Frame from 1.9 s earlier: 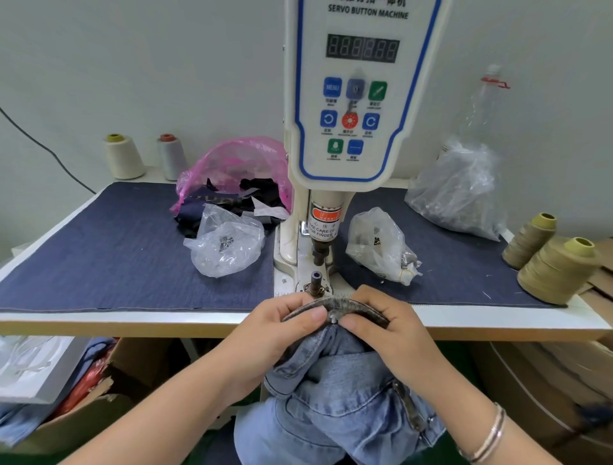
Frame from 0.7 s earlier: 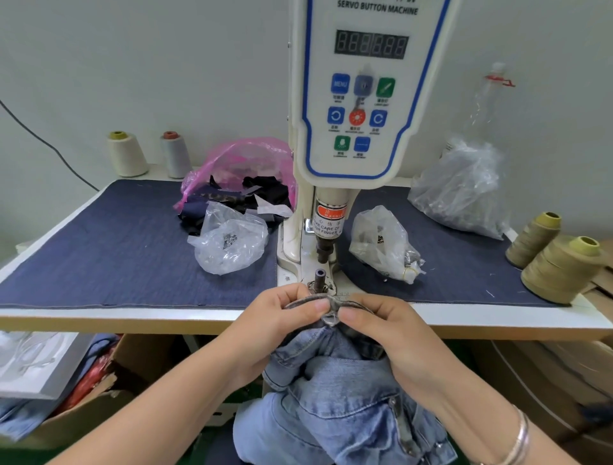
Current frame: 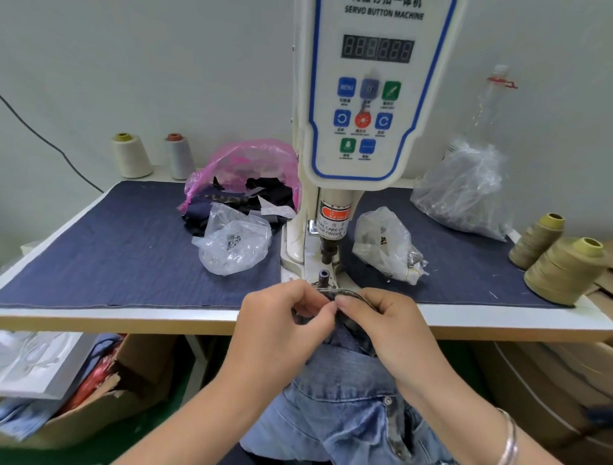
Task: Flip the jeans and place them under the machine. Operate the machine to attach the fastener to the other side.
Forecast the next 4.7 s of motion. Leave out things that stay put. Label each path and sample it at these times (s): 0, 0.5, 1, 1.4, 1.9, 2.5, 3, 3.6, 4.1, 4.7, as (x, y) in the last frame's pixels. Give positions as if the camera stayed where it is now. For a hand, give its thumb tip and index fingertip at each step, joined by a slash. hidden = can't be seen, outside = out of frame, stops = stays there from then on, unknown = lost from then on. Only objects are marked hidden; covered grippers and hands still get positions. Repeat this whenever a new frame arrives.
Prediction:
light blue denim jeans: (345, 391) (348, 383) (332, 364) (319, 331) (358, 347) (357, 331) (327, 339) (337, 360) (334, 356) (331, 350)
left hand: (332, 305)/(333, 314) (325, 313)/(324, 286) (310, 300)/(305, 317) (313, 224)/(311, 245) (317, 252)/(338, 263) (288, 269)/(303, 295) (252, 259)/(263, 274) (328, 304)/(328, 285) (331, 306)/(324, 300) (317, 306)/(319, 297)
right hand: (334, 296)/(328, 312) (350, 280)/(336, 289) (394, 274)/(394, 268) (358, 298)/(371, 286) (388, 261)/(407, 268) (447, 242)/(457, 260) (396, 271)/(402, 290) (337, 291)/(334, 300) (395, 239)/(384, 246) (380, 249)/(379, 244)

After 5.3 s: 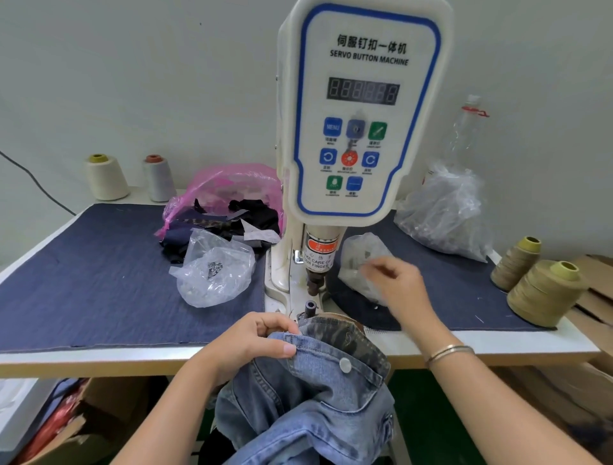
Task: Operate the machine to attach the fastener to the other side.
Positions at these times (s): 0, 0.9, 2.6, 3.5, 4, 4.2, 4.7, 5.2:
light blue denim jeans: (311, 401) (298, 408) hidden hidden (288, 407) (284, 413) (283, 415) (290, 417)
right hand: (358, 267)/(357, 268) (307, 296)/(317, 307) (220, 275)/(218, 267) (222, 263)/(225, 273) (256, 298)/(254, 303) (260, 299)/(259, 305) (261, 300)/(260, 305) (314, 303)/(314, 305)

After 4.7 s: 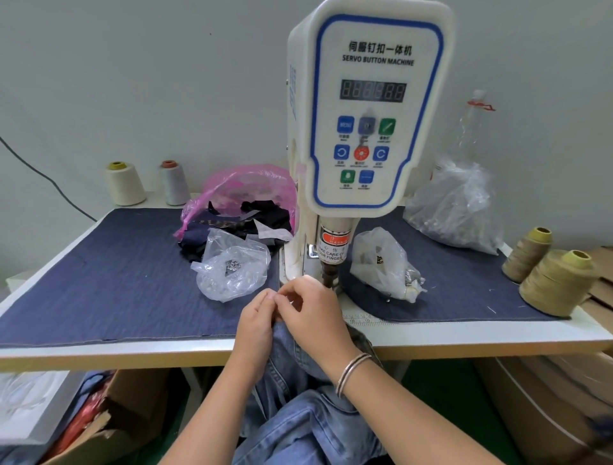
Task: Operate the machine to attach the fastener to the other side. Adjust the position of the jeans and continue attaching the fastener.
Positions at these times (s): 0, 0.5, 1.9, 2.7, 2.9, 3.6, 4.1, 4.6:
light blue denim jeans: (302, 403) (309, 403) (307, 394) (331, 377) (329, 378) (340, 389) (355, 403) (317, 391)
left hand: (278, 295)/(285, 307) (282, 293)/(281, 317) (302, 310)/(313, 314) (317, 314)/(307, 316) (316, 315)/(308, 315) (322, 328)/(347, 310) (326, 383)/(341, 316) (329, 290)/(323, 306)
right hand: (278, 293)/(277, 297) (329, 295)/(328, 297) (344, 332)/(348, 344) (347, 296)/(346, 299) (347, 297)/(346, 302) (351, 311)/(338, 312) (349, 335)/(335, 333) (327, 381)/(320, 362)

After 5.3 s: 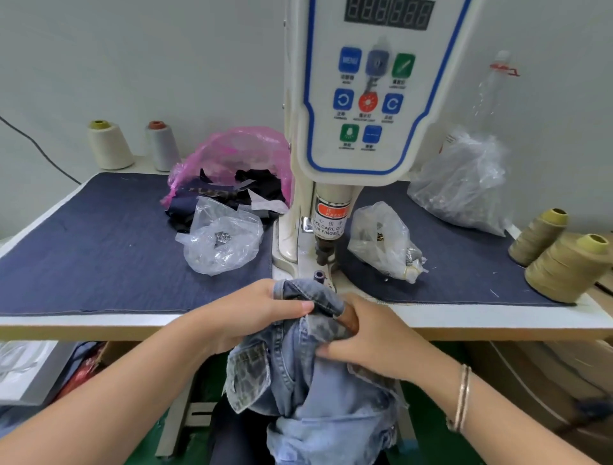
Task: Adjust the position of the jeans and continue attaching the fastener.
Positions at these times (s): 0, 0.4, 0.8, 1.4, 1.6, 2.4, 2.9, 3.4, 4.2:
light blue denim jeans: (316, 379) (315, 351) (319, 336) (321, 332) (323, 331) (317, 337) (319, 336) (318, 339) (320, 352)
left hand: (312, 306)/(325, 306) (305, 279)/(318, 278) (314, 266)/(317, 259) (311, 257)/(321, 250) (311, 256)/(321, 252) (301, 276)/(307, 264) (296, 275)/(297, 260) (296, 275)/(296, 261) (321, 288)/(330, 276)
right hand: (308, 354)/(315, 309) (330, 306)/(325, 278) (340, 255)/(347, 256) (339, 277)/(335, 264) (336, 271)/(329, 259) (328, 262)/(323, 265) (339, 266)/(328, 267) (339, 268)/(328, 267) (337, 287)/(332, 280)

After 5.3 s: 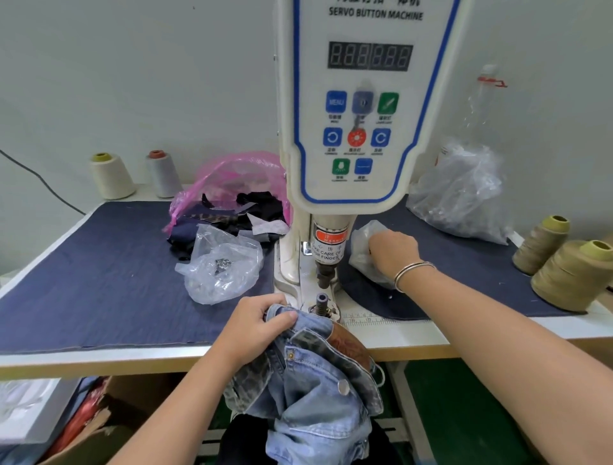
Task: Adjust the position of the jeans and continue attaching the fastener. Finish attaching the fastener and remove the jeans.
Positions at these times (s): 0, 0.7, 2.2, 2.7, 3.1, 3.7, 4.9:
light blue denim jeans: (308, 385) (308, 389) (304, 392) (306, 405) (297, 399) stops
left hand: (298, 312)/(279, 323) (295, 309)/(275, 321) (293, 308)/(273, 321) (290, 306)/(296, 313) (282, 308)/(292, 297) (281, 306)/(284, 301) (292, 314)/(284, 318)
right hand: (379, 259)/(380, 251) (384, 244)/(388, 252) (329, 280)/(314, 295) (267, 298)/(253, 310) (226, 259)/(226, 257) (217, 263)/(217, 267) (225, 253)/(224, 256)

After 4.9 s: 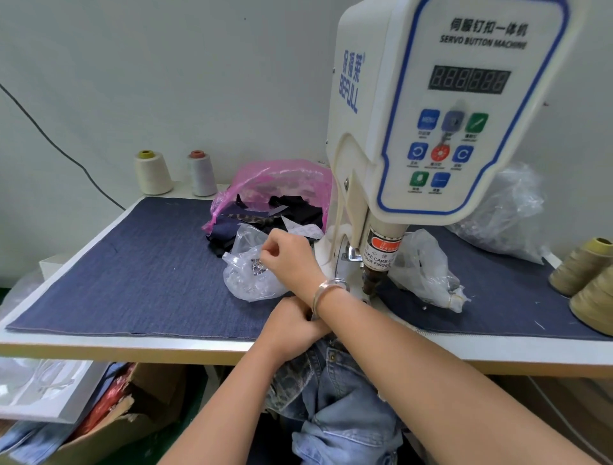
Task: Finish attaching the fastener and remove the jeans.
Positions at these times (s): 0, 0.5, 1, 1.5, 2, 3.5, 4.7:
light blue denim jeans: (335, 403) (343, 397) (341, 399) (341, 398) (331, 391) (343, 360) (352, 363)
left hand: (334, 318)/(324, 321) (336, 315)/(314, 324) (337, 313)/(318, 321) (337, 313)/(320, 320) (323, 295)/(316, 310) (333, 268)/(332, 270) (343, 281)/(353, 285)
right hand: (267, 254)/(266, 256) (354, 310)/(355, 310) (361, 299)/(363, 305) (363, 301)/(357, 303) (383, 386)/(379, 358) (384, 281)/(394, 270) (370, 302)/(370, 311)

